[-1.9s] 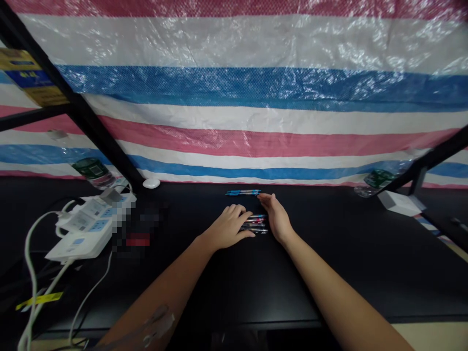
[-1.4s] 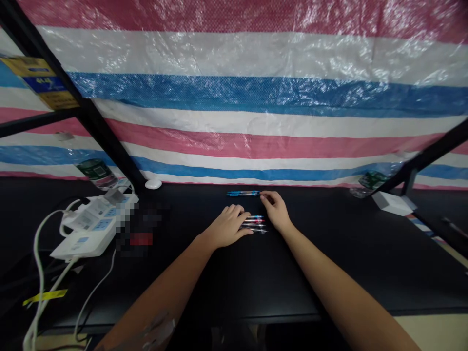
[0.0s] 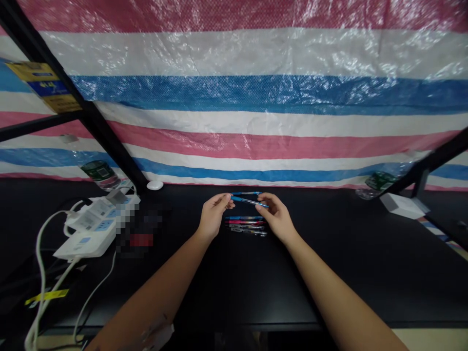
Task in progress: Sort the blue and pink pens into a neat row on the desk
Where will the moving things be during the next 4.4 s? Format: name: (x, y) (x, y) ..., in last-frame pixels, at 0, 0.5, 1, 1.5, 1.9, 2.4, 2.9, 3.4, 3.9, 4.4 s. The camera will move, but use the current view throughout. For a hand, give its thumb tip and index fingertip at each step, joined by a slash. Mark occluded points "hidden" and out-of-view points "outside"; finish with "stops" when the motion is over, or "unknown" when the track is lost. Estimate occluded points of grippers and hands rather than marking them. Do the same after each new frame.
blue pen: (248, 201) (248, 202) (250, 208) (243, 203) (242, 202) (247, 206) (238, 200) (248, 208) stops
left hand: (230, 196)/(232, 195) (231, 196)/(232, 196) (245, 207)/(243, 202) (226, 190)/(228, 200) (229, 192)/(229, 197) (247, 207)/(245, 204) (233, 198)/(232, 195) (248, 209)/(247, 205) stops
right hand: (259, 204)/(259, 199) (259, 203)/(256, 203) (252, 210)/(247, 211) (254, 209)/(251, 212) (255, 209)/(252, 210) (254, 213)/(248, 209) (259, 208)/(256, 204) (254, 209)/(251, 216) (251, 210)/(252, 215) (253, 207)/(250, 217)

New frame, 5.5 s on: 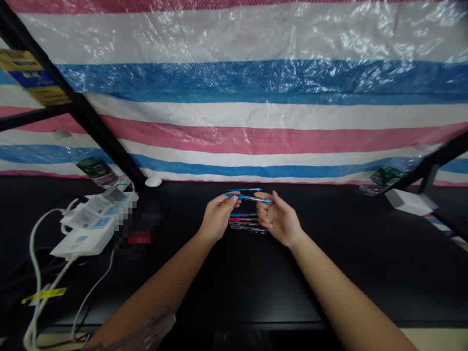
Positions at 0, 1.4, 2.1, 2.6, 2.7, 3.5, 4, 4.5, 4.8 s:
blue pen: (249, 198) (250, 207) (248, 211) stops
blue pen: (246, 190) (246, 190) (245, 190) (249, 198) (247, 202) (250, 200) (250, 200) (249, 200) (250, 204)
left hand: (237, 198)/(239, 199) (241, 207)/(243, 205) (251, 232)/(252, 212) (252, 230)/(253, 211) (250, 217)/(251, 207) (233, 195)/(236, 193) (233, 194)/(236, 193) (238, 199)/(239, 194) (242, 201)/(242, 199)
right hand: (270, 193)/(257, 195) (260, 204)/(259, 206) (257, 191)/(257, 186) (267, 199)/(268, 211) (265, 201)/(266, 213) (260, 204)/(257, 203) (260, 205)/(258, 201) (259, 206)/(260, 204) (255, 211)/(250, 208)

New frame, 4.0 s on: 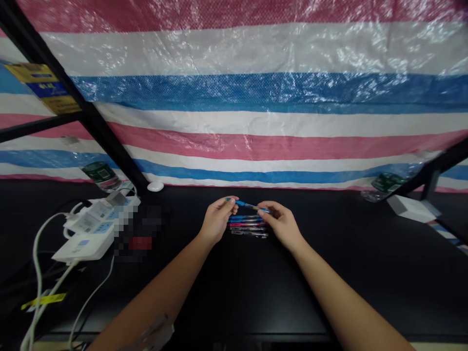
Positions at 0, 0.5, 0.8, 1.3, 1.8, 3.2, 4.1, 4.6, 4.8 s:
left hand: (234, 200)/(237, 199) (239, 204)/(240, 199) (243, 206)/(243, 204) (233, 196)/(234, 201) (246, 208)/(247, 205) (248, 212)/(250, 208) (249, 213)/(250, 209) (245, 209)/(244, 203) (244, 210)/(244, 204)
right hand: (260, 211)/(259, 206) (260, 211)/(260, 210) (255, 217)/(251, 214) (257, 215)/(253, 215) (257, 215)/(257, 213) (254, 217)/(255, 214) (255, 217)/(255, 218) (276, 200)/(260, 204) (278, 200)/(266, 203)

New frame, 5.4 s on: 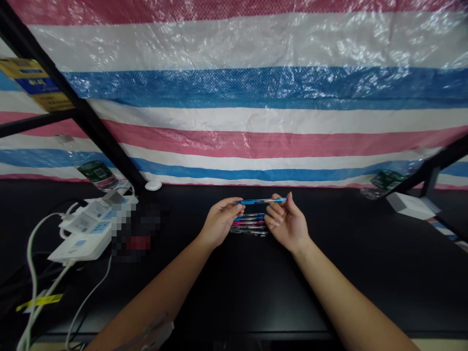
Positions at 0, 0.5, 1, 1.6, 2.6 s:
blue pen: (261, 201) (258, 200) (247, 209) (246, 212) (243, 197)
bunch of blue, pink and dark pens: (249, 225) (249, 225) (249, 225) (246, 224) (242, 205)
left hand: (242, 207)/(241, 199) (239, 203)/(237, 197) (234, 209)/(235, 209) (241, 235)/(248, 214) (239, 214)/(241, 197)
right hand: (287, 192)/(277, 196) (283, 192)/(268, 196) (259, 206)/(258, 208) (246, 234)/(247, 212) (242, 209)/(246, 195)

